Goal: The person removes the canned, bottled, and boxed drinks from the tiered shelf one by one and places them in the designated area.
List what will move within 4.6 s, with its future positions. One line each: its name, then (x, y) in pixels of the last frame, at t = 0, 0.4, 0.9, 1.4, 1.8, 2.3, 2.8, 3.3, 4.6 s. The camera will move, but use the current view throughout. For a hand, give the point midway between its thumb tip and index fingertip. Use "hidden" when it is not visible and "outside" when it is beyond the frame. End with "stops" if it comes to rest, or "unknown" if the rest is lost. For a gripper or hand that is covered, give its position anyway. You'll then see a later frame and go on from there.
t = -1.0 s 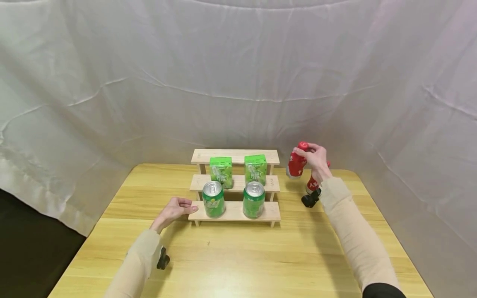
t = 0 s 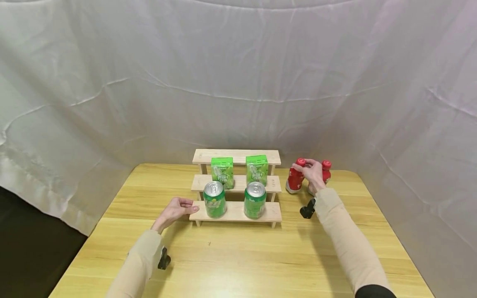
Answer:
green drink carton: (257, 170) (257, 170) (257, 170) (257, 170) (257, 170) (257, 170) (260, 171) (270, 171) (318, 190)
right hand: (299, 162) (299, 162) (295, 156) (272, 158) (264, 158) (259, 160) (263, 160) (275, 160) (325, 182)

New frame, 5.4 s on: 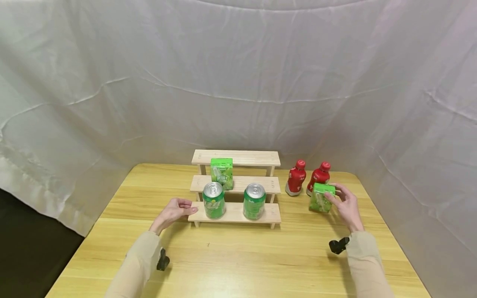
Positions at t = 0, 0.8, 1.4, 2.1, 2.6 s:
right hand: (328, 189) (333, 187) (323, 177) (294, 159) (264, 154)

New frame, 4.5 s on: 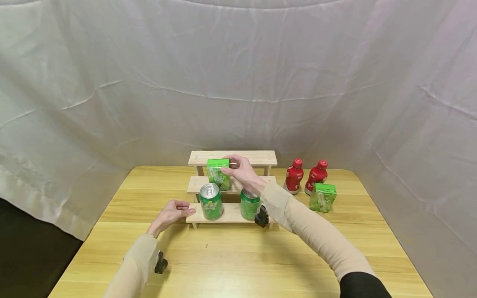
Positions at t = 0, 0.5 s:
green drink carton: (219, 174) (230, 171)
right hand: (223, 164) (236, 162)

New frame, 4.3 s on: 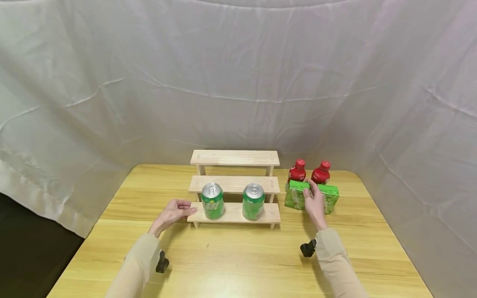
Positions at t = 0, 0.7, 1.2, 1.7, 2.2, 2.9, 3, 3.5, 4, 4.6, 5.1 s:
green soda can: (253, 202) (253, 202) (253, 202) (253, 202) (253, 202) (254, 202) (254, 202) (255, 202) (262, 202) (281, 203) (302, 206)
right hand: (308, 184) (300, 180) (287, 181) (265, 191) (254, 196) (253, 196) (253, 196) (254, 197) (262, 196) (281, 197) (304, 200)

